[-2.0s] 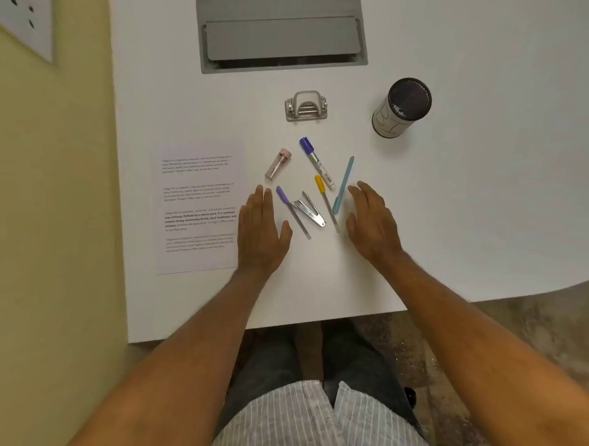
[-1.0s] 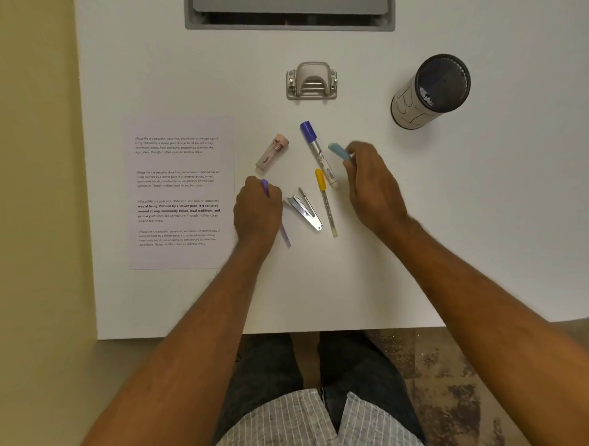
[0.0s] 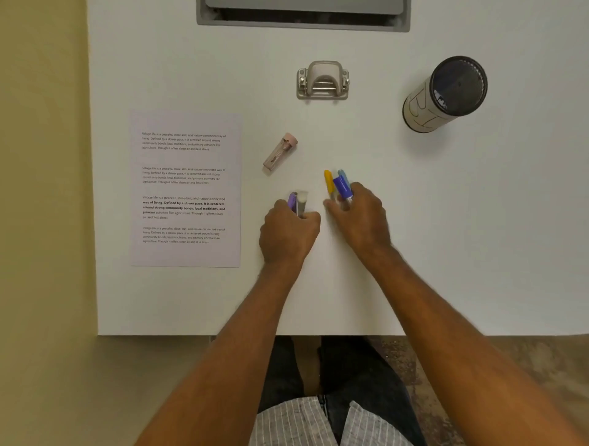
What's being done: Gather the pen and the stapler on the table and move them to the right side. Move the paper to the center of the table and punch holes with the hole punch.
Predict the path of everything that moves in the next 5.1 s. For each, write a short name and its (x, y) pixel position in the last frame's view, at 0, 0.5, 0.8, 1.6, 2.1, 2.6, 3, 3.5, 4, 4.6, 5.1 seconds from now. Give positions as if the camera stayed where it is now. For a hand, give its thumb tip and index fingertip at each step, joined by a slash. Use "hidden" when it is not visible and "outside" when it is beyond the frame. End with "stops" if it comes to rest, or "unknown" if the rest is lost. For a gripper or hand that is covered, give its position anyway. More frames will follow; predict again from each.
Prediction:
purple pen: (293, 203) (265, 148) (277, 137) (393, 139) (457, 140) (464, 145) (465, 153) (463, 163) (459, 179) stops
small silver stapler: (302, 203) (274, 150) (284, 140) (447, 147) (466, 141) (472, 145) (473, 153) stops
small pink-capped tube: (280, 153) (284, 150) (288, 146) (455, 149) (475, 140) (482, 142) (482, 149) stops
yellow pen: (331, 190) hidden hidden hidden hidden (490, 135) (488, 143) (493, 148) (490, 159) stops
blue-capped white marker: (348, 196) (343, 194) (356, 191) (491, 160) (492, 153) (494, 154) (493, 156) (495, 158) (507, 158) (496, 165) (496, 165)
light blue pen: (346, 182) (343, 179) (359, 173) (496, 144) (492, 141) (497, 145) (497, 149) (500, 151) (511, 150) (503, 157) (503, 157)
left hand: (305, 212)/(294, 216) (270, 163)/(265, 157) (290, 154)/(272, 151) (470, 162)/(459, 162) (487, 151)/(470, 157) (491, 147)/(470, 156) (484, 150)/(465, 158) (478, 157)/(460, 147) (453, 164)/(436, 148) (229, 194)/(226, 179) (199, 208)/(174, 192)
right hand: (328, 199)/(342, 199) (340, 199)/(344, 200) (351, 194)/(351, 195) (481, 161)/(494, 151) (488, 151)/(495, 143) (493, 154)/(509, 141) (491, 157)/(510, 143) (493, 168)/(511, 145) (494, 169)/(517, 149) (297, 181)/(294, 158) (223, 149)/(227, 119)

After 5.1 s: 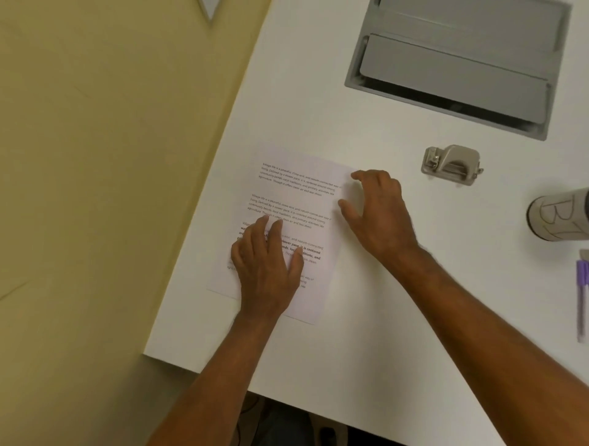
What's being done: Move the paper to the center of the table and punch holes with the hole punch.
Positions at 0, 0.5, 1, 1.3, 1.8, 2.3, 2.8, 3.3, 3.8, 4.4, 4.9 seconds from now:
printed paper sheet: (282, 232) (282, 229) (284, 230) (293, 231) (356, 247) (419, 251) (431, 251) (433, 249) (436, 237) (438, 225) (439, 217)
left hand: (294, 250)/(274, 226) (294, 249)/(272, 225) (295, 248)/(273, 224) (295, 251)/(275, 222) (303, 239)/(270, 212) (351, 234)/(358, 231) (361, 231)/(371, 228) (365, 190)/(358, 177) (474, 143)/(464, 139) (470, 149)/(463, 148) (469, 148)/(461, 148)
right hand: (342, 200)/(355, 174) (317, 174)/(342, 156) (332, 171)/(330, 171) (352, 185)/(349, 186) (441, 257)/(435, 253) (488, 295)/(485, 289) (450, 297)/(447, 289) (424, 286)/(430, 280) (421, 273)/(426, 268) (423, 259)/(430, 254) (424, 252)/(432, 249)

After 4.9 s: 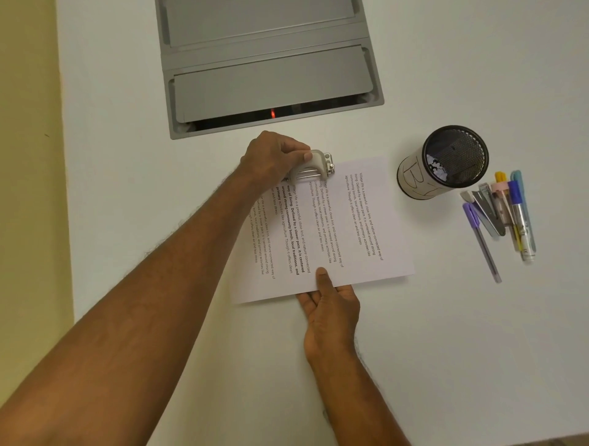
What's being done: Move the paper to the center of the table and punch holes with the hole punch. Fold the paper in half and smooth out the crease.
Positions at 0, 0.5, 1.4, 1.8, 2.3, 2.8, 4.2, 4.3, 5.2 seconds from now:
printed paper sheet: (316, 230) (315, 230) (317, 228) (317, 228) (314, 240) (317, 280) (289, 284) (290, 283) (309, 291)
left hand: (309, 152)/(308, 150) (311, 154)/(302, 157) (310, 153)/(297, 159) (310, 150)/(301, 161) (305, 145)/(298, 159) (229, 222)/(221, 213) (209, 304)/(212, 288) (209, 308)/(211, 291) (222, 312)/(222, 293)
right hand: (318, 271)/(323, 265) (317, 272)/(323, 265) (317, 271)/(323, 266) (317, 271)/(323, 266) (317, 286)/(324, 276) (324, 327)/(328, 311) (379, 272)/(375, 261) (388, 275)/(386, 256) (396, 290)/(403, 267)

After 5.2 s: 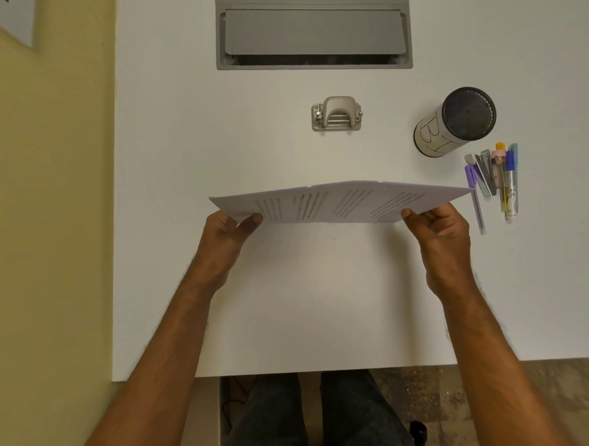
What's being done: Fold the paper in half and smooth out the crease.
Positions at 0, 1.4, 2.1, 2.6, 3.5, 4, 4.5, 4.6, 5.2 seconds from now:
printed paper sheet: (335, 202) (332, 202) (330, 199) (326, 138) (319, 163) (230, 222) (192, 237) (190, 237) (185, 235)
left hand: (257, 215)/(262, 196) (258, 204)/(261, 190) (257, 198)/(261, 188) (281, 216)/(280, 200) (245, 175)/(257, 172) (166, 214)/(173, 216) (128, 230)/(132, 232) (126, 230)/(131, 232) (185, 241)/(154, 221)
right hand: (405, 211)/(416, 188) (403, 206)/(401, 195) (404, 203)/(403, 194) (385, 195)/(385, 174) (358, 191)/(357, 171) (280, 224)/(271, 218) (232, 244)/(236, 226) (233, 244)/(238, 226) (226, 241)/(232, 220)

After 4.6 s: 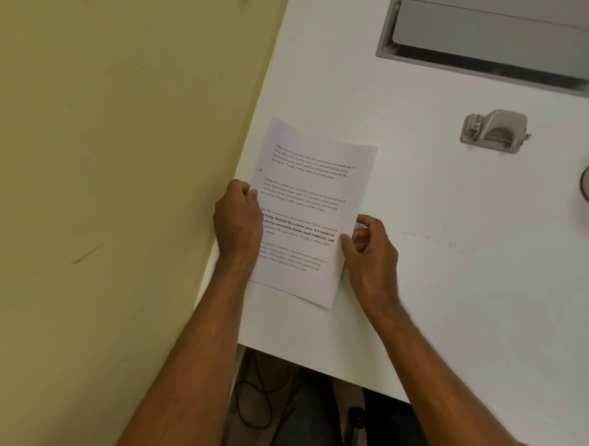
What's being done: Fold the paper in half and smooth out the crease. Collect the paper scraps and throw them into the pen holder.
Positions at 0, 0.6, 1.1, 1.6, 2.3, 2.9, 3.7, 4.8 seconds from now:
left hand: (249, 189)/(250, 192) (294, 216)/(270, 189) (295, 215)/(270, 187) (367, 235)/(361, 204) (421, 249)/(414, 213) (430, 246)/(431, 209) stops
right hand: (345, 235)/(356, 217) (339, 229)/(352, 210) (336, 241)/(352, 211) (380, 250)/(398, 218) (480, 278)/(520, 261) (479, 264)/(518, 243) (462, 251)/(461, 227) (466, 261)/(459, 234)

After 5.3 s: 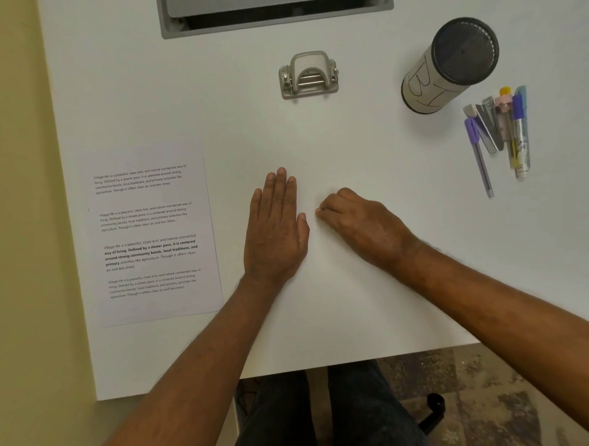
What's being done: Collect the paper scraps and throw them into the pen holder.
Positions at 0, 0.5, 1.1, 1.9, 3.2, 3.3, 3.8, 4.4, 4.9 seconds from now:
tiny paper scraps: (324, 208) (336, 204) (451, 119) (483, 40) hidden hidden hidden hidden hidden
left hand: (295, 213)/(283, 178) (296, 213)/(284, 178) (383, 134)/(362, 92) (469, 85)/(441, 31) (290, 198)/(280, 169) (289, 204)/(278, 172) (287, 203)/(276, 171) (304, 195)/(294, 163) (312, 188)/(302, 155)
right hand: (338, 214)/(320, 212) (343, 202)/(333, 205) (439, 125)/(441, 113) (483, 42)/(466, 29) (365, 193)/(369, 171) (344, 216)/(364, 186) (328, 218)/(315, 191) (353, 219)/(341, 220) (407, 157)/(413, 139)

